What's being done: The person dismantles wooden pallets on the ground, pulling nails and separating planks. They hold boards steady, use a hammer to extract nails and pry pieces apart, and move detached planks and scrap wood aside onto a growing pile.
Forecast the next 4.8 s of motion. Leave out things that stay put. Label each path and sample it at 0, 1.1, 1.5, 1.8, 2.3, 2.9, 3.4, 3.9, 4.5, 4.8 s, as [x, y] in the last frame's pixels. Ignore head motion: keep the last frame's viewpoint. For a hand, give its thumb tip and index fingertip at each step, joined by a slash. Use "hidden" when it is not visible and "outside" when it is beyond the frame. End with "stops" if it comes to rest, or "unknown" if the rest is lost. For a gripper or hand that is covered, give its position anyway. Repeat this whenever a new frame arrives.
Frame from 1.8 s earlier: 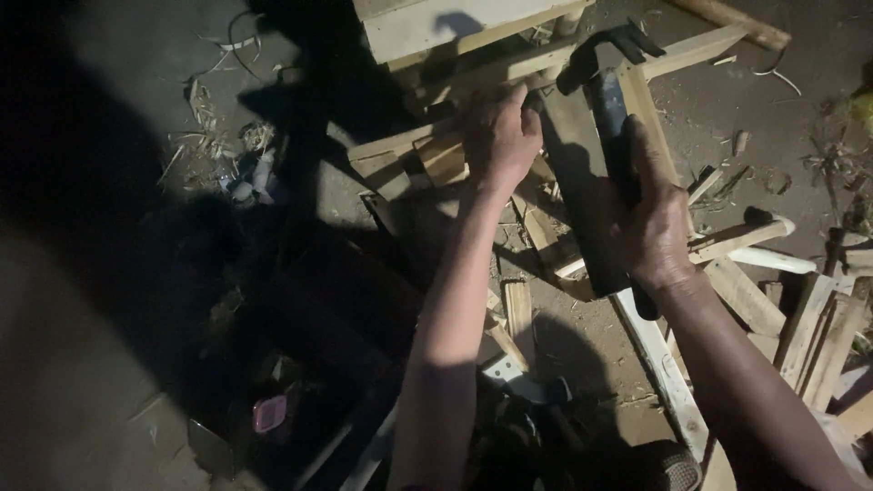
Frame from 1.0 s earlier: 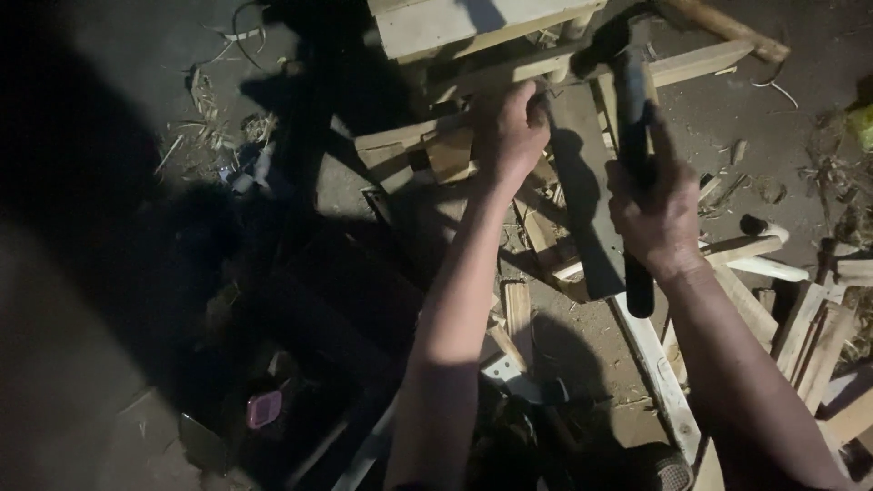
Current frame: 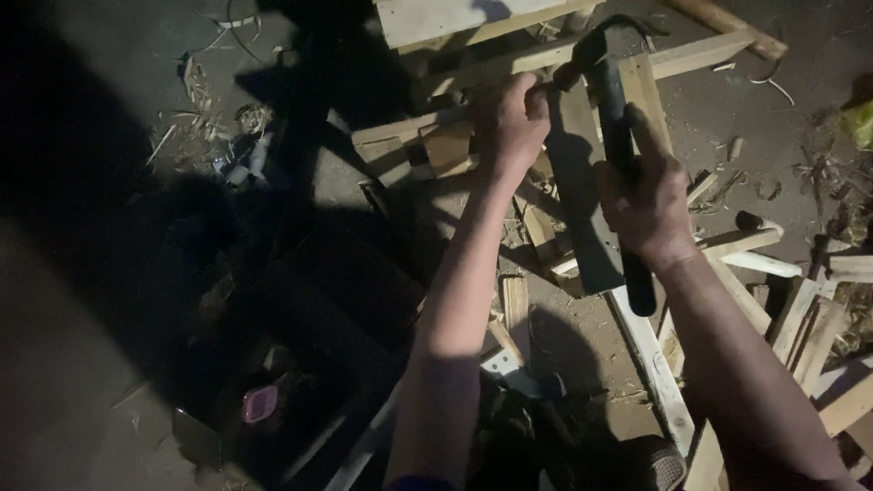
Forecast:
claw hammer with black grip: [619, 140] [619, 148] [618, 152] [620, 153] [659, 230] [582, 378] [586, 352] stops
wooden frame with grey and tan planks: [582, 181] [587, 191] [582, 191] [581, 189] [581, 184] [580, 183] [574, 189] [560, 190] [562, 186] [565, 182]
short thin wooden stick: hidden [527, 276] [527, 276] [527, 276] [527, 276] [527, 276] [527, 276] [527, 276] [531, 275] [555, 273]
left hand: [537, 100]/[538, 79] [552, 115]/[551, 92] [539, 127]/[536, 90] [536, 120]/[534, 92] [534, 114]/[538, 84] [542, 116]/[538, 83] [541, 120]/[534, 87] [489, 302]/[468, 257] [493, 284]/[493, 272] [565, 311]/[550, 297]
right hand: [613, 171]/[629, 107] [612, 183]/[634, 118] [615, 178]/[636, 117] [622, 176]/[633, 118] [634, 265]/[670, 214] [584, 407]/[595, 400] [616, 304]/[596, 306] [632, 282]/[616, 267] [628, 267]/[608, 267] [623, 256]/[608, 263]

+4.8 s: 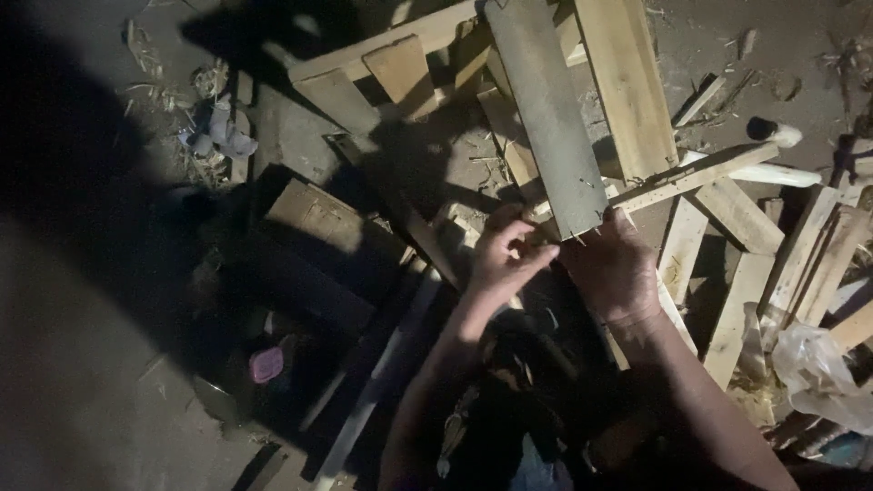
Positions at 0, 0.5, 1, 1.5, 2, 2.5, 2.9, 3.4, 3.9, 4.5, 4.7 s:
wooden frame with grey and tan planks: [548, 115] [552, 113] [551, 113] [558, 116] [560, 117] [561, 120] [558, 119] [569, 120] [569, 122] [564, 110] [564, 110]
short thin wooden stick: [537, 229] [550, 223] [551, 223] [559, 226] [561, 224] [561, 224] [559, 224] [560, 221] [564, 227] [546, 219] [545, 210]
left hand: [558, 256]/[543, 241] [553, 251]/[546, 231] [547, 245]/[546, 225] [563, 242]/[554, 221] [561, 240]/[553, 220] [560, 236]/[553, 221] [562, 235]/[554, 218] [555, 231]/[543, 216] [539, 227]/[551, 210] [542, 242]/[531, 216] [542, 231]/[527, 207]
right hand: [618, 204]/[600, 213] [627, 197]/[600, 211] [621, 196]/[595, 209] [632, 201]/[609, 207] [629, 198]/[613, 206] [630, 190]/[615, 199] [626, 196]/[611, 205] [648, 208]/[595, 190] [647, 217]/[600, 202] [613, 251]/[623, 234] [571, 298]/[595, 272]

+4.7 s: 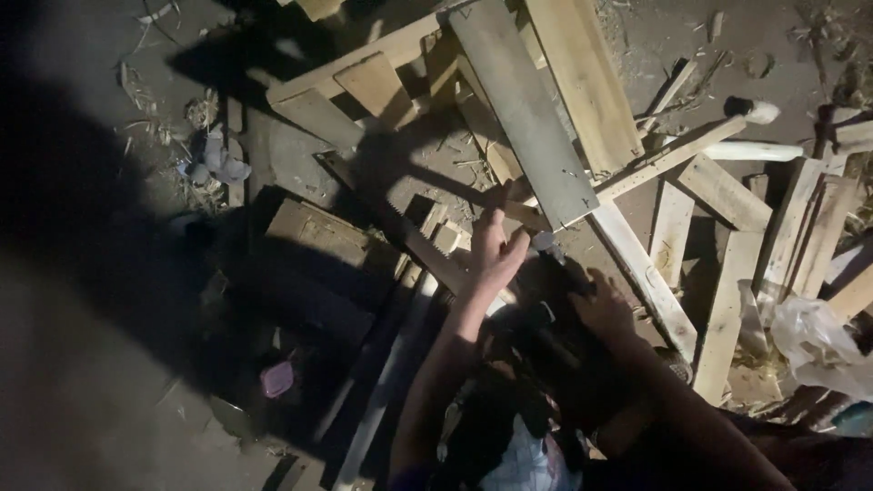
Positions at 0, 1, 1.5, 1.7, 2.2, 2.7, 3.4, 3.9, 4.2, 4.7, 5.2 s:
claw hammer with black grip: [573, 276] [722, 314] [658, 239] [635, 178] [519, 70] [505, 68] [501, 70] [502, 69] [471, 75] [463, 71] [486, 62]
left hand: [527, 235]/[510, 213] [460, 31]/outside [465, 17]/outside [463, 16]/outside [451, 31]/[435, 2] [458, 15]/outside [468, 9]/outside [459, 3]/outside [453, 14]/[427, 20] [437, 15]/[423, 19] [440, 8]/outside
right hand: [568, 299]/[589, 271] [707, 327]/[727, 312] [663, 241]/[702, 196] [647, 201]/[677, 138] [555, 98]/[569, 17] [536, 85]/[541, 1] [553, 88]/[550, 0] [546, 94]/[561, 10] [480, 73]/[502, 51] [474, 75]/[481, 35] [506, 75]/[521, 8]

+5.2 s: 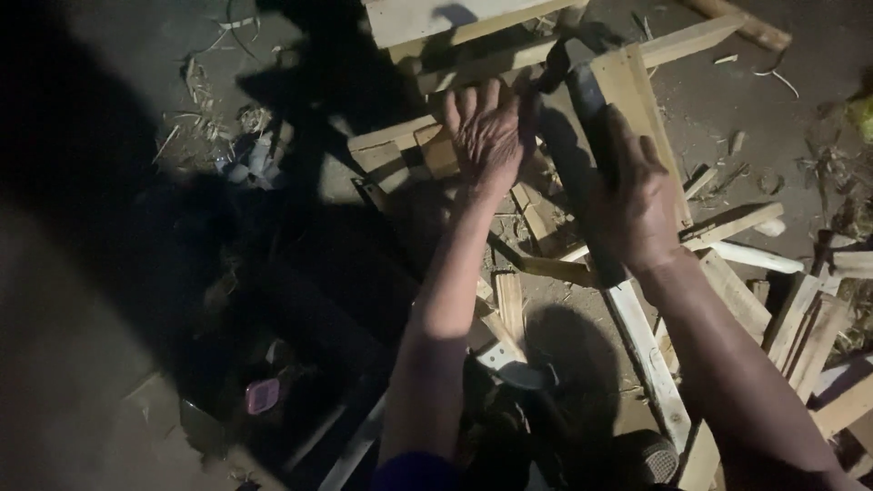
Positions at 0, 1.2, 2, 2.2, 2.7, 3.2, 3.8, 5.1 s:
claw hammer with black grip: [599, 136] [621, 349] [644, 357] stops
wooden frame with grey and tan planks: [577, 184] [581, 177] [567, 186] [581, 194] [586, 191] [577, 181] [578, 176] [598, 192]
left hand: [528, 99]/[516, 76] [544, 116]/[517, 70] [550, 95]/[529, 86] [558, 100]/[535, 92] [559, 93]/[537, 91] [544, 95]/[546, 74] [542, 88]/[538, 75] [561, 94]/[559, 91]
right hand: [586, 156]/[611, 108] [605, 357]/[613, 360] [683, 297]/[657, 278] [670, 267]/[644, 261] [675, 253]/[643, 245] [643, 291]/[621, 278] [616, 276]/[613, 271] [574, 313]/[579, 306]

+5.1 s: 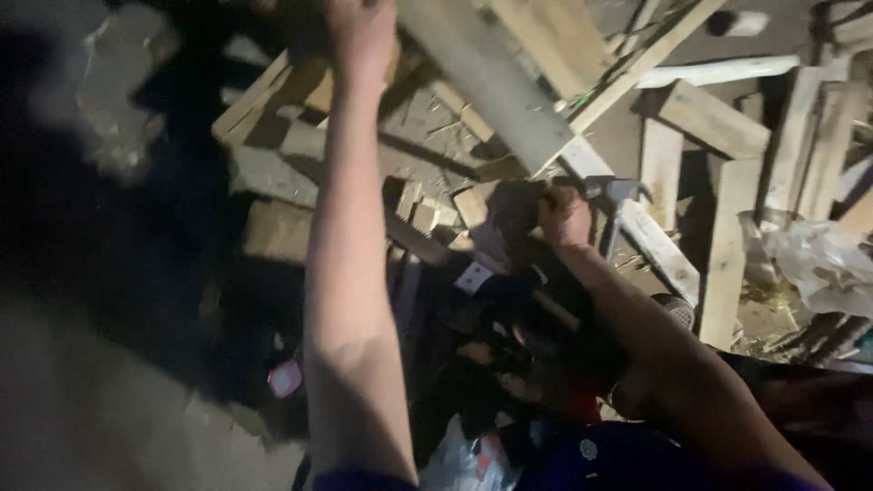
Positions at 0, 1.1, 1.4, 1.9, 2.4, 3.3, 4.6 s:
wooden frame with grey and tan planks: [484, 75] [470, 57] [459, 66] [478, 72] [479, 63] [468, 56] [471, 61]
right hand: [543, 204]/[546, 194] [656, 207]/[658, 204] [655, 192]/[661, 192] [769, 115]/[781, 106] outside [463, 49]/[461, 5] [452, 21]/outside

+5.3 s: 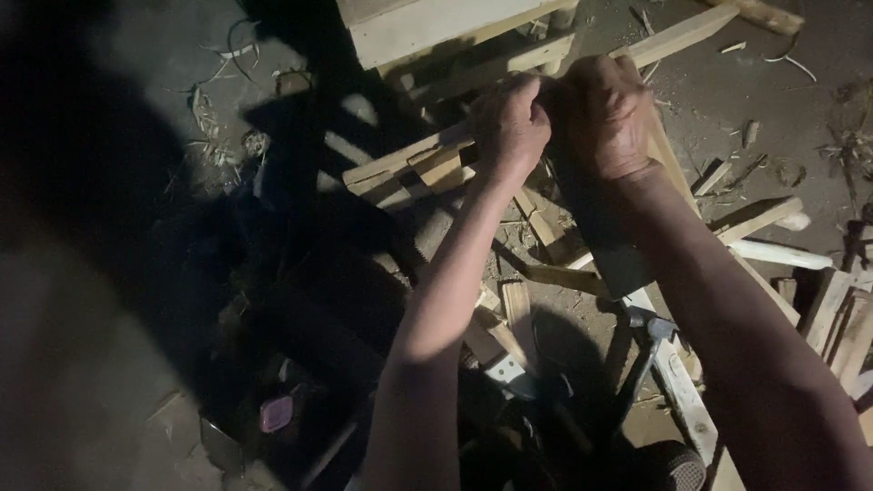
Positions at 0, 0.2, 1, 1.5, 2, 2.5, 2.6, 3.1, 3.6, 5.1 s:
short thin wooden stick: [565, 278] [565, 278] [565, 278] [565, 278] [565, 278] [565, 278] [565, 278] [565, 278] [576, 298] [593, 279]
left hand: [529, 108]/[536, 94] [537, 106]/[536, 91] [536, 96]/[544, 92] [561, 89]/[552, 93] [540, 107]/[554, 79] [555, 101]/[557, 96] [550, 98]/[554, 91] [563, 95]/[567, 95] [561, 98]/[559, 102] [563, 88]/[563, 89]
right hand: [559, 86]/[576, 77] [558, 80]/[578, 82] [555, 81]/[565, 80] [563, 76]/[561, 78] [567, 81]/[572, 67] [696, 345]/[707, 328] [648, 366]/[660, 359] [621, 344]/[643, 331] [584, 288]/[607, 286] [578, 300]/[577, 276]

